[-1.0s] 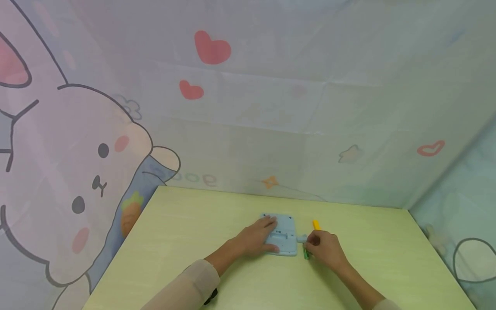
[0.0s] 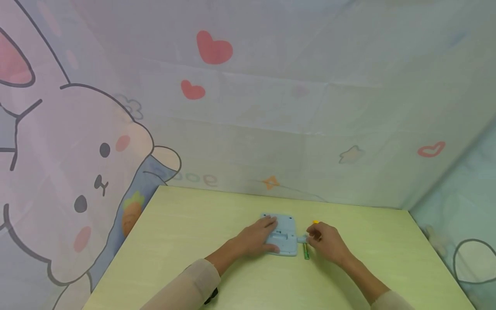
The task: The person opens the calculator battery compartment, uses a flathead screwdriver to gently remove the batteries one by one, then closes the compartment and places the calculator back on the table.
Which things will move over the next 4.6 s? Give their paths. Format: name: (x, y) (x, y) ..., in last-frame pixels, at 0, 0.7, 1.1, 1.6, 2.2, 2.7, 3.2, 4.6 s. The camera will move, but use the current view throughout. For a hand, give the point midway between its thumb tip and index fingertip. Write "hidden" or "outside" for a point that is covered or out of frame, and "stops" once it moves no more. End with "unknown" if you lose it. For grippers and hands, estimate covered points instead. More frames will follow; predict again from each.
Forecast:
light blue battery cover: (303, 239) (303, 239) (303, 239) (303, 239) (304, 239) (304, 239) (305, 236) (300, 230)

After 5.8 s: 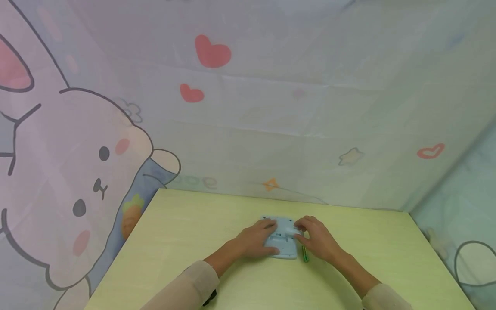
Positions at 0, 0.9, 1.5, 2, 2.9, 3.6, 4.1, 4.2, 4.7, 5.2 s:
light blue battery cover: (293, 232) (290, 233) (286, 232) (283, 233) (279, 235) stops
right hand: (290, 227) (287, 229) (284, 228) (281, 228) (277, 231) stops

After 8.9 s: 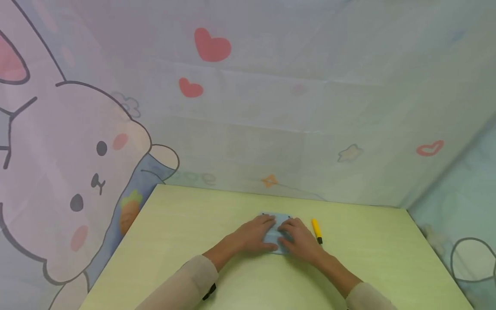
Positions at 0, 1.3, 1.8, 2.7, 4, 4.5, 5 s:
light blue calculator: (277, 234) (277, 234) (277, 234) (276, 234) (276, 230) (278, 225) (279, 218)
left hand: (272, 228) (255, 229) (255, 230) (257, 230) (256, 224) (257, 218) (257, 212)
right hand: (275, 229) (288, 232) (289, 234) (289, 234) (289, 230) (292, 226) (294, 218)

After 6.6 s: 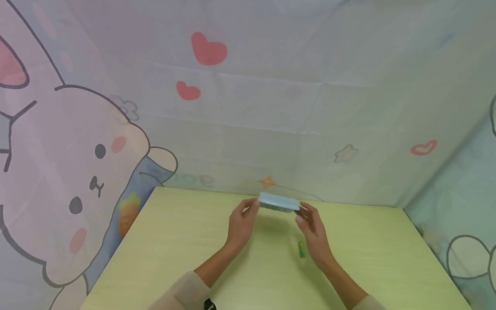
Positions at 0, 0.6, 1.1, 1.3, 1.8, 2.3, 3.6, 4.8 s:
light blue calculator: (279, 202) (279, 203) (280, 204) (280, 206) (280, 211) (279, 215) (269, 226) (264, 230)
left hand: (257, 198) (257, 197) (259, 198) (260, 198) (259, 203) (257, 207) (251, 215) (246, 220)
right hand: (294, 207) (292, 206) (294, 203) (295, 204) (295, 206) (294, 207) (284, 218) (280, 223)

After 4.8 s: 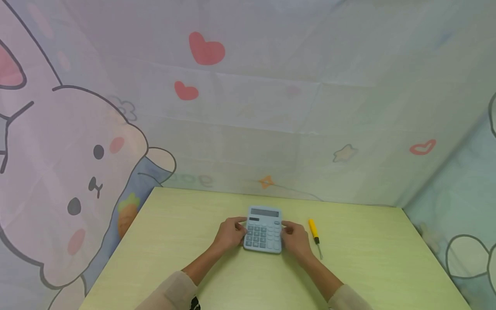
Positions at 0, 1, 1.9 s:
left hand: (245, 221) (246, 221) (256, 223)

